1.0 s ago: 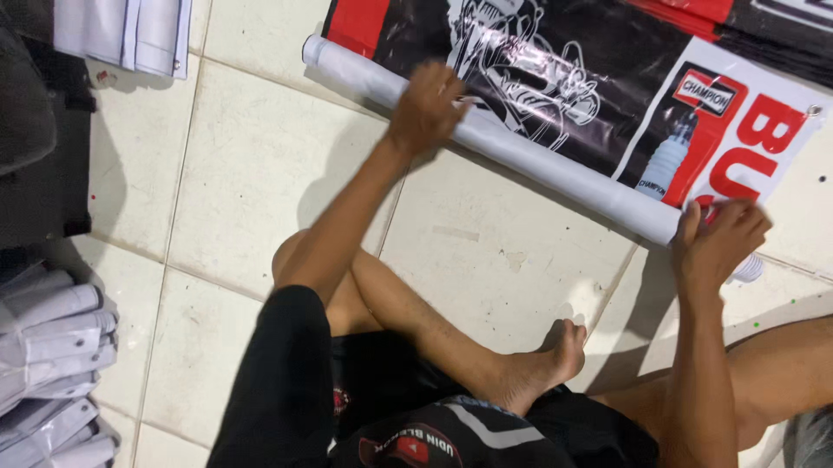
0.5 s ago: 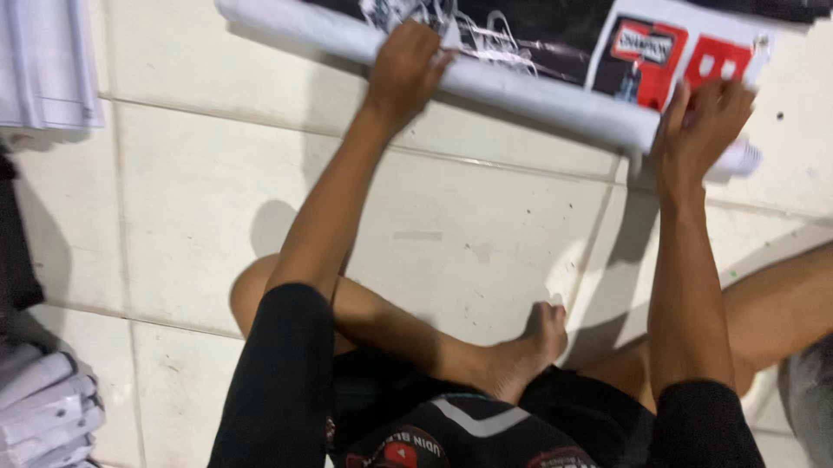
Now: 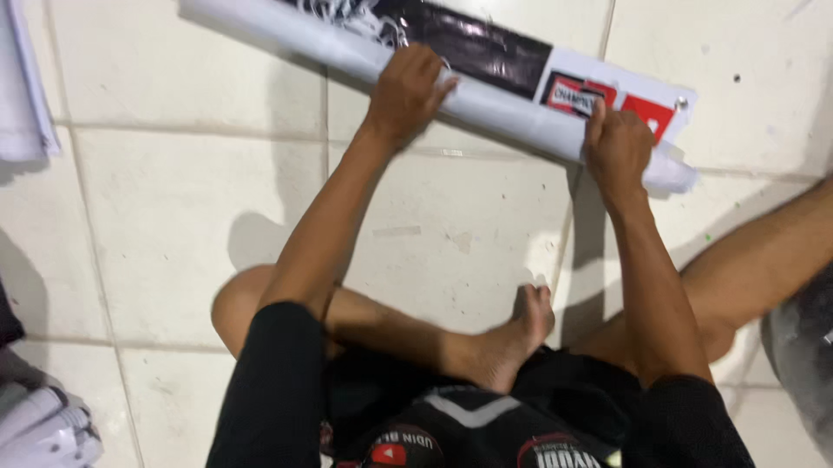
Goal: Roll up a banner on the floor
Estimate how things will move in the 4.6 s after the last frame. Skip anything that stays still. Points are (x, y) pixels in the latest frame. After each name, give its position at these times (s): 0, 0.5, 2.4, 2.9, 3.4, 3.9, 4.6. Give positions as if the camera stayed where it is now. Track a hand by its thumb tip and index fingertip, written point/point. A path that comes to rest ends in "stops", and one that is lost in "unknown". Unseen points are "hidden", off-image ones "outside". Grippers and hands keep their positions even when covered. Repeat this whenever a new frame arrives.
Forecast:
printed Champion banner with white back: (462, 94) (439, 120) (546, 267) (559, 251) (528, 287) (513, 276) (501, 257)
left hand: (456, 68)/(436, 71) (456, 84)/(438, 89) (546, 378)/(544, 316) (527, 344)/(546, 310) (526, 325)/(523, 289) (479, 322)/(489, 297) (458, 273)/(473, 246)
right hand: (597, 104)/(603, 131) (570, 110)/(576, 125) (504, 265)/(535, 208) (509, 246)/(535, 203) (524, 258)/(540, 232) (490, 275)/(498, 241) (476, 274)/(478, 239)

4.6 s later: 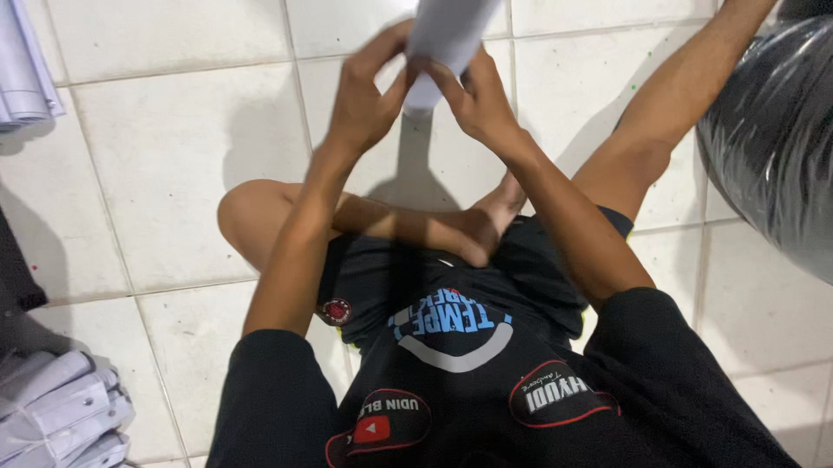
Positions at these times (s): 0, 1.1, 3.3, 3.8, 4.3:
printed Champion banner with white back: (446, 39) (469, 26) hidden hidden (128, 61)
left hand: (418, 59)/(423, 28) (435, 95)/(433, 64) (169, 187)/(150, 180) stops
right hand: (431, 58)/(429, 45) (446, 67)/(461, 36) unknown

